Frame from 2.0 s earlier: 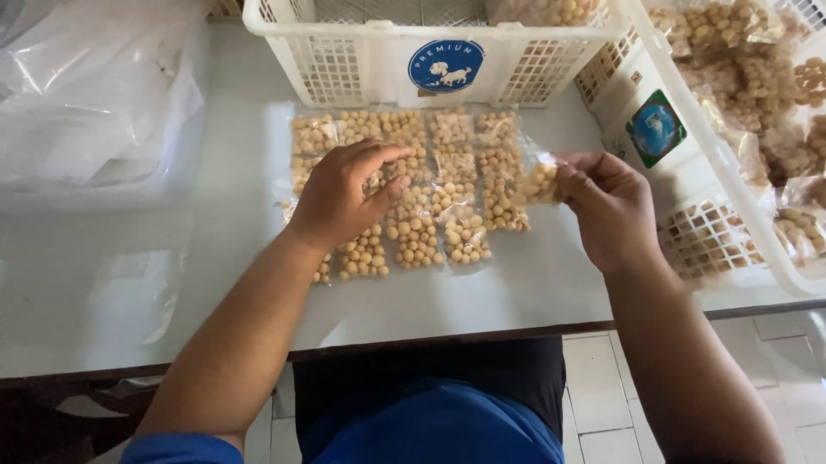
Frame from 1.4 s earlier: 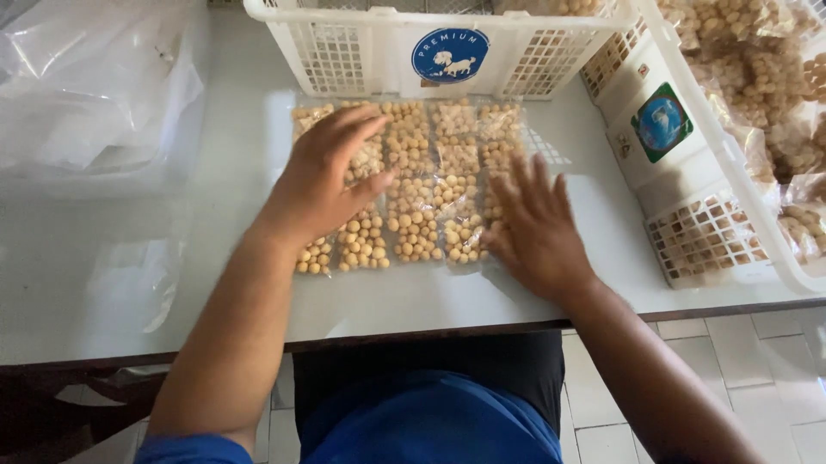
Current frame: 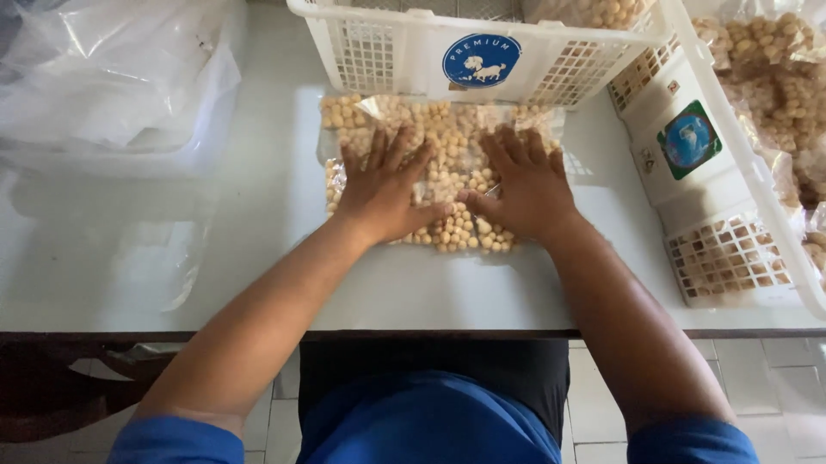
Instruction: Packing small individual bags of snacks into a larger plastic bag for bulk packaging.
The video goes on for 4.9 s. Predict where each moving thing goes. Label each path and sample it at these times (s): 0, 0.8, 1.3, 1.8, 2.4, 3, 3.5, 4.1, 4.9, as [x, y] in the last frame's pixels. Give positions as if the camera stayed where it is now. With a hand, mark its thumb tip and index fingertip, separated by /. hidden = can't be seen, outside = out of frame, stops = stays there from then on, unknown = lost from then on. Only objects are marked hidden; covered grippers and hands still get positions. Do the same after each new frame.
large clear plastic bag: hidden hidden [112, 66] [224, 30] outside [526, 19] [510, 23] [438, 85] [430, 152]
left hand: [451, 206]/[430, 143] [375, 119]/[347, 51] [146, 61]/[132, 26] unknown
right hand: [457, 198]/[483, 137] [486, 177]/[506, 128] [508, 157]/[514, 129] [531, 124]/[538, 90] outside [549, 108]/[494, 13] [491, 59]/outside [395, 143]/[364, 72] [365, 169]/[317, 133]

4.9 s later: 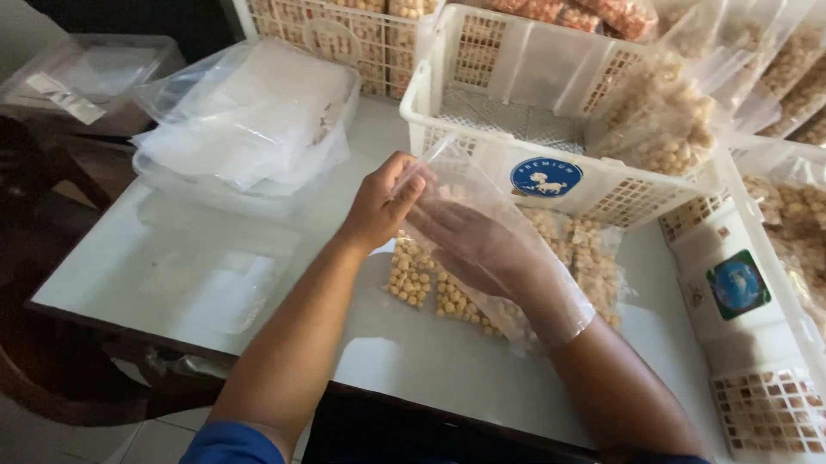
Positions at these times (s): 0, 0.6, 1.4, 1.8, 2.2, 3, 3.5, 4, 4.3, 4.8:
large clear plastic bag: [497, 245] [504, 247] [495, 206] [505, 208] [493, 193] [497, 226] [492, 204] [469, 174] [481, 182] [503, 204]
small snack packet: [601, 307] [601, 307] [601, 307] [601, 307] [601, 307] [601, 307] [601, 307] [601, 307] [595, 328] [641, 292]
left hand: [424, 178]/[427, 177] [432, 183]/[429, 174] [377, 148]/[389, 159] [380, 145]/[390, 160] [363, 138]/[373, 151] [389, 154]/[398, 159] [369, 145]/[376, 147] [355, 142]/[365, 149] [366, 148]/[375, 158] [376, 152]/[387, 161]
right hand: [437, 247]/[407, 211] [452, 250]/[430, 220] [441, 249]/[422, 201] [454, 252]/[428, 211] [464, 234]/[436, 186] [459, 238]/[436, 185] [538, 255]/[504, 219] [614, 322]/[630, 327] [595, 339]/[614, 343] [645, 303]/[661, 308]

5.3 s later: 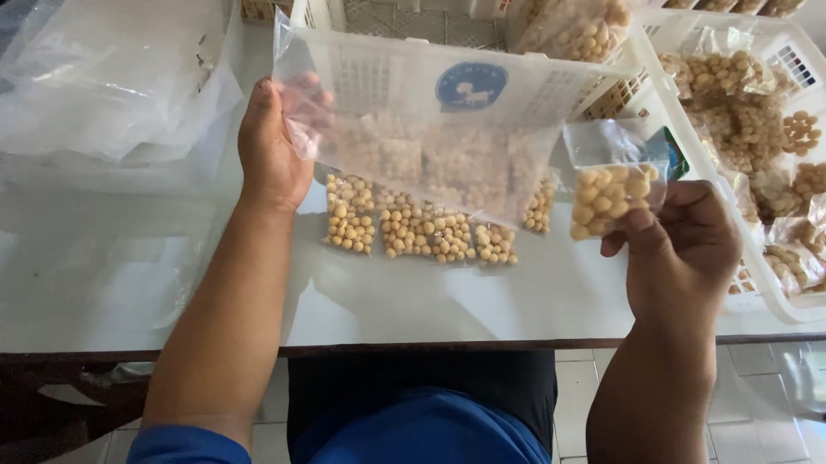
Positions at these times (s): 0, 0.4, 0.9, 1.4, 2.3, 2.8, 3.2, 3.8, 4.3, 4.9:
large clear plastic bag: [432, 122] [433, 128] [508, 189] [527, 183] [514, 199] [419, 99] [427, 95] [439, 114] [459, 120] [495, 163]
small snack packet: [612, 187] [566, 196] [443, 194] [432, 158] [413, 178] [348, 133] [347, 134] [356, 143] [364, 148] [399, 174]
small snack packet: [538, 206] [538, 206] [538, 206] [538, 206] [538, 206] [538, 206] [531, 206] [531, 212] [603, 163] [482, 165]
left hand: [267, 85]/[284, 95] [275, 85]/[298, 96] [363, 115]/[377, 119] [425, 195]/[429, 161] [425, 190]/[428, 160] [341, 115]/[347, 97] [331, 113]/[345, 98] [335, 119]/[350, 107] [353, 131]/[366, 119] [390, 159]/[407, 146]
right hand: [632, 205]/[653, 209] [581, 217]/[600, 207] [460, 216]/[448, 184] [450, 171]/[451, 154] [454, 206]/[410, 186] [551, 160]/[552, 153] [545, 207]/[553, 203] [553, 201]/[550, 204] [623, 169]/[636, 187] [513, 200]/[495, 175]

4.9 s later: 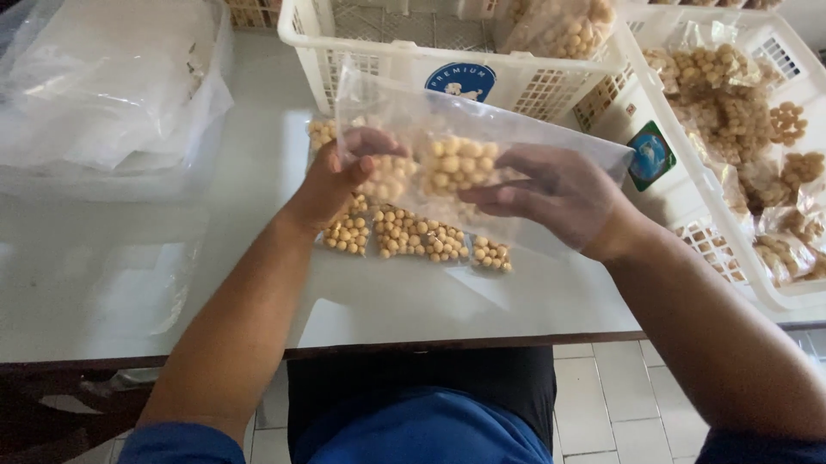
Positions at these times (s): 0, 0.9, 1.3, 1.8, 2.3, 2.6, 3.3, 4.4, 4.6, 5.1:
large clear plastic bag: [478, 161] [513, 143] [542, 190] [519, 196] [486, 151] [413, 90] [428, 101] [483, 169] stops
small snack packet: [461, 164] [407, 163] [434, 196] [417, 196] [388, 165] [337, 128] [348, 137] [386, 174] [379, 169] [362, 155]
small snack packet: [520, 169] [520, 169] [520, 169] [520, 169] [520, 169] [520, 169] [534, 160] [383, 135] [374, 134] [372, 148]
left hand: [374, 160]/[393, 148] [354, 155]/[380, 134] [426, 204]/[433, 163] [418, 195]/[420, 149] [386, 168]/[390, 127] [323, 125]/[338, 97] [332, 132]/[342, 102] [378, 170]/[397, 131] [380, 172]/[399, 133] [385, 167]/[391, 138]
right hand: [495, 197]/[478, 173] [488, 176]/[445, 146] [457, 194]/[418, 168] [411, 216]/[408, 177] [462, 200]/[412, 168] [595, 98]/[581, 104] [557, 157]/[554, 155] [440, 177]/[416, 141] [417, 166]/[386, 136] [399, 171]/[372, 138]

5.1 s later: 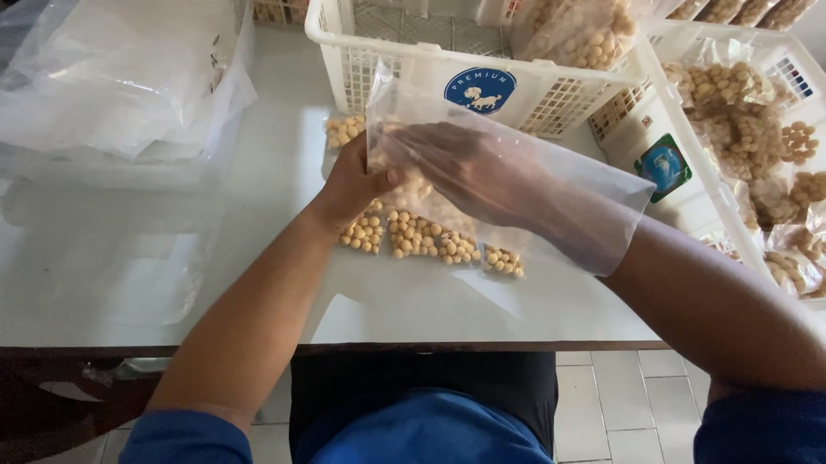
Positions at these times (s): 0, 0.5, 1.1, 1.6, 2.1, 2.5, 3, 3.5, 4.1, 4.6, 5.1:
large clear plastic bag: [503, 174] [443, 93] [446, 100] [480, 138] [500, 162] [502, 172] [447, 101] [443, 99] [450, 100] [470, 135] [494, 160]
small snack packet: [387, 155] [371, 140] [375, 148] [397, 165] [390, 158] [385, 153] [378, 147] [379, 144] [380, 148] [391, 162] hidden
small snack packet: [398, 148] [352, 102] [358, 109] [384, 127] hidden hidden hidden hidden hidden hidden hidden
small snack packet: [503, 258] [503, 258] [525, 240] [575, 154] [394, 134] [399, 136] [359, 96] [358, 93] [362, 94] [382, 110] [389, 130]
small snack packet: [495, 207] [495, 207] [495, 207] [495, 207] [495, 207] [495, 207] [495, 207] [488, 204] [642, 124] [556, 134] [435, 126]
left hand: [409, 168]/[414, 140] [345, 126]/[365, 90] [355, 126]/[365, 99] [377, 153]/[395, 118] [396, 167]/[413, 131] [405, 171]/[417, 131] [356, 132]/[373, 103] [355, 118]/[358, 91] [360, 131]/[370, 99] [372, 146]/[386, 101] [390, 163]/[407, 128]
right hand: [425, 172]/[399, 139] [587, 131]/[579, 128] [528, 244]/[535, 234] [610, 185]/[584, 140] [454, 168]/[420, 132] [439, 169]/[401, 131] [541, 131]/[519, 112] [487, 218]/[501, 203] [638, 150]/[660, 120] [606, 151]/[605, 141] [503, 195]/[462, 150]

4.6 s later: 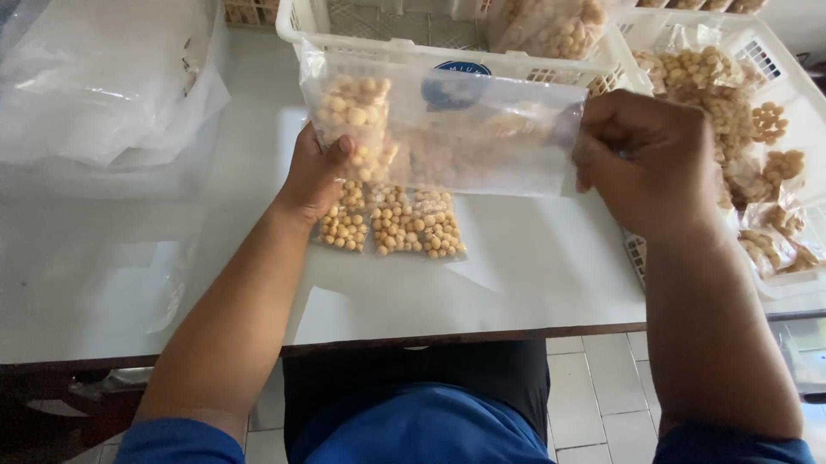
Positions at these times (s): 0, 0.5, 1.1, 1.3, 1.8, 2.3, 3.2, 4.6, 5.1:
large clear plastic bag: [445, 126] [469, 151] [474, 136] [487, 156] [479, 159] [475, 174] [482, 177] [486, 198] [490, 191]
small snack packet: [354, 104] [365, 124] hidden hidden hidden hidden hidden hidden hidden
small snack packet: [529, 122] [408, 118] [392, 108] [383, 127] [375, 134] [372, 143] [382, 141] [383, 159] [381, 156]
left hand: [348, 141]/[362, 97] [367, 158]/[385, 123] [371, 160]/[387, 118] [385, 173]/[401, 129] [385, 168]/[394, 115] [389, 155]/[393, 118] [376, 162]/[394, 124] [411, 188]/[412, 123] [401, 189]/[412, 125]
right hand: [578, 136]/[577, 127] [478, 184]/[435, 141] [443, 164]/[412, 119] [434, 183]/[396, 122] [425, 165]/[382, 104] [420, 185]/[380, 135] [450, 196]/[419, 158] [432, 198]/[389, 163] [428, 199]/[387, 159]

